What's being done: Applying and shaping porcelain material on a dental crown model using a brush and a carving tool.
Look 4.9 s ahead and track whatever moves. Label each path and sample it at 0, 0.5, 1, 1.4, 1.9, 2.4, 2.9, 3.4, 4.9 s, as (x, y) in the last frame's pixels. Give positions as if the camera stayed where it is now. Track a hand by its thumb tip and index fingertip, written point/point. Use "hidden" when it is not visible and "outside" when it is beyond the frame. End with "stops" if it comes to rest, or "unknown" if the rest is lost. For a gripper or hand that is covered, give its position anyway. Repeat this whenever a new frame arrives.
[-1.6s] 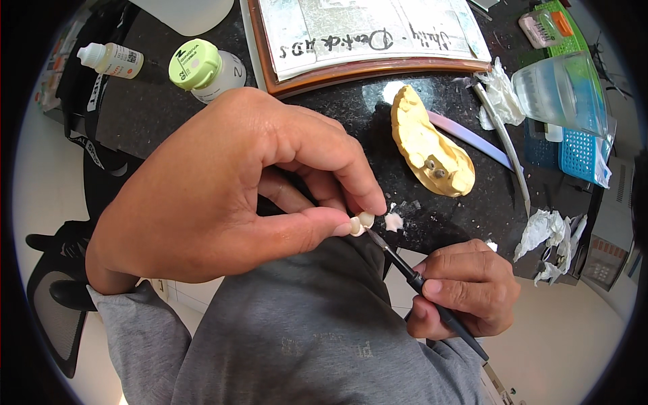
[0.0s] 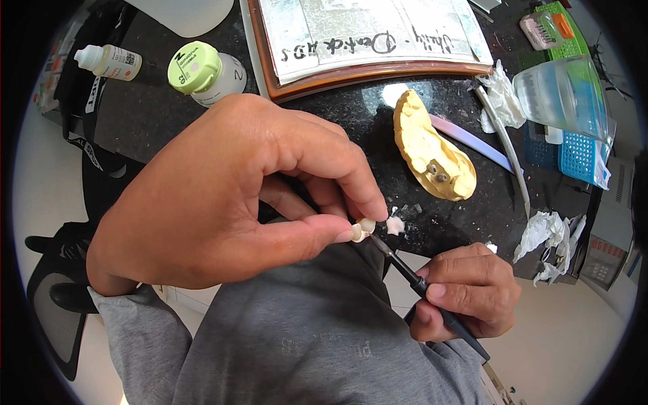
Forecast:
small white dental crown: (362, 230) (363, 231) (362, 230) (360, 230) (360, 215) (344, 187) (358, 183) (358, 185) hidden
black-handled brush: (429, 296) (428, 297) (429, 299) (429, 297) (549, 292) hidden (611, 252) (585, 285) (449, 286)
left hand: (334, 230)/(369, 213) (336, 234)/(368, 214) (332, 232)/(366, 215) (334, 228)/(366, 215) (337, 215)/(368, 199) (320, 189)/(352, 171) (340, 182)/(364, 165) (335, 182)/(362, 168) unknown
right hand: (397, 306)/(426, 292) (392, 306)/(421, 289) (395, 308)/(426, 292) (396, 309)/(426, 294) (527, 310)/(555, 284) (619, 115)/(618, 112) (597, 209)/(617, 200) (566, 275)/(579, 249) (383, 240)/(409, 235)

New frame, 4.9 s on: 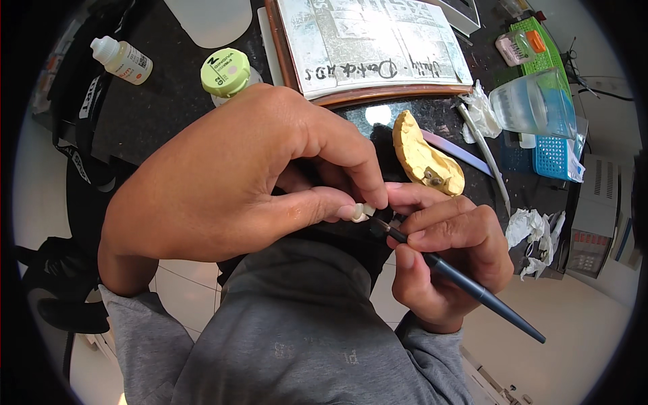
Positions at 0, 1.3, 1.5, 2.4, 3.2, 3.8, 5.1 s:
black-handled brush: (451, 273) (450, 273) (452, 275) (458, 271) (473, 267) (463, 277) (462, 279)
right hand: (387, 240)/(411, 233) (388, 245)/(414, 234) (387, 245)/(412, 235) (403, 239)/(430, 227) (391, 260)/(420, 230) (390, 242)/(416, 230) (387, 244)/(415, 233)

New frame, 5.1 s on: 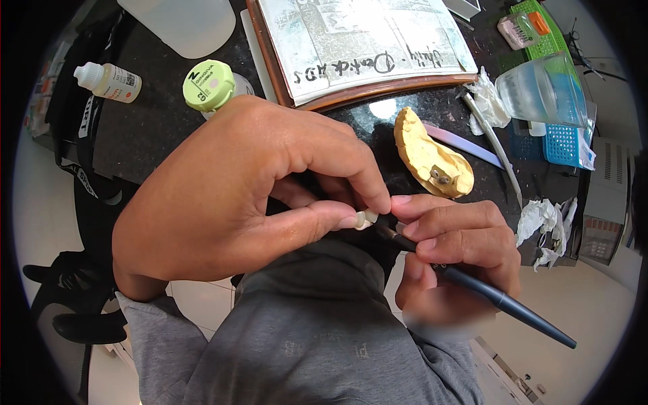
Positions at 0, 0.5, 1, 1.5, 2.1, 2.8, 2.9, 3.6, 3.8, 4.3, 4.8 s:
small white dental crown: hidden (365, 220) (363, 220) (362, 220) (363, 220) (353, 204) (354, 205) (359, 206) (352, 205) (355, 183) (356, 183)
black-handled brush: (471, 283) (471, 283) (473, 281) (475, 285) (476, 283) (484, 295) (481, 295) (454, 289) (584, 281) (533, 148) (517, 140)
silver metal carving tool: (499, 150) (499, 150) (499, 150) (499, 150) (499, 150) (499, 150) (499, 150) (499, 150) (499, 150) (499, 150) (492, 139)
right hand: (394, 248)/(422, 237) (397, 248)/(424, 236) (396, 247)/(423, 235) (399, 247)/(422, 237) (399, 247)/(422, 237) (409, 264)/(440, 244) (405, 266)/(434, 242) (377, 271)/(417, 250) (502, 297)/(530, 268) (534, 179)/(537, 159) (511, 177)/(514, 151)

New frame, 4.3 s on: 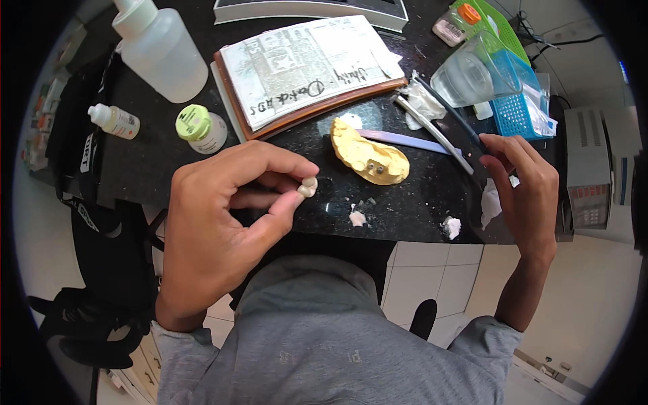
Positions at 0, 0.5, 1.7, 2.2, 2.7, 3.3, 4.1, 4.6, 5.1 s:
small white dental crown: (308, 186) (309, 186) (313, 205) stops
black-handled brush: (461, 124) (439, 121) stops
silver metal carving tool: (439, 137) (431, 129) (385, 259) (392, 262) (385, 260) stops
left hand: (286, 194)/(303, 169) (287, 193)/(307, 170) (291, 216)/(313, 200) (293, 215)/(310, 188) (293, 216)/(308, 189) stops
right hand: (487, 157)/(486, 138) (464, 160)/(460, 136) (331, 237)/(350, 209) (346, 253)/(362, 231) (340, 251)/(353, 232) (342, 250)/(355, 231) stops

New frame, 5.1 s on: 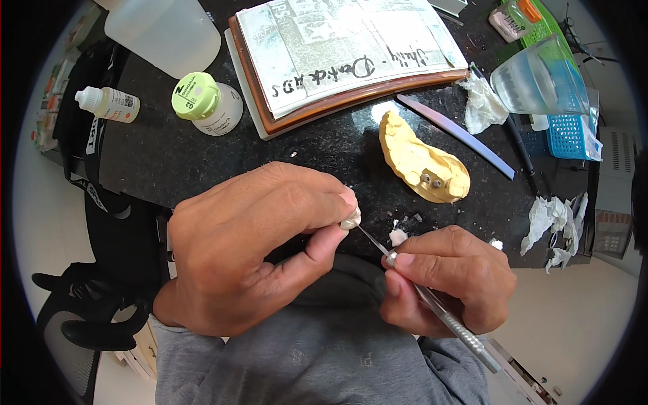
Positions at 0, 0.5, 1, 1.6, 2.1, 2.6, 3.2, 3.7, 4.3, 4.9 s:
silver metal carving tool: (430, 300) (464, 300) (445, 297) (443, 298) (442, 299) (439, 297) (440, 298) (439, 295) (467, 258) (440, 300)
left hand: (319, 223)/(342, 201) (311, 219)/(355, 197) (311, 218)/(356, 204) stops
right hand: (380, 271)/(401, 256) (402, 273)/(426, 248) (389, 261)/(414, 248) (385, 260)/(407, 248) (388, 261)/(409, 247) (387, 259)/(406, 248) (386, 261)/(408, 249) (384, 264)/(415, 249) (407, 285)/(451, 226) (385, 266)/(421, 248)

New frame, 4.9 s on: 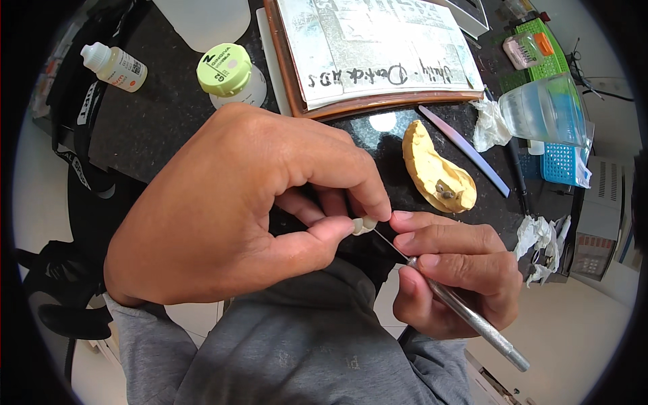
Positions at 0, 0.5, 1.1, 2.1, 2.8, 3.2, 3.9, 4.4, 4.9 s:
small white dental crown: (363, 225) (365, 226) (365, 226) hidden (378, 217) (380, 220) (373, 219) (372, 227) (368, 237)
black-handled brush: (514, 159) (514, 159) (514, 159) (514, 159) (514, 159) (526, 164) (550, 259) (532, 357) (495, 309)
silver metal carving tool: (453, 301) (451, 301) hidden (568, 256) (484, 205) stops
left hand: (323, 222)/(372, 212) (321, 225)/(373, 213) (322, 223)/(374, 212) (363, 322)/(423, 330) (355, 217)/(385, 202) (360, 223)/(387, 205) (351, 226)/(381, 205) (354, 228)/(385, 217) (340, 234)/(373, 230)

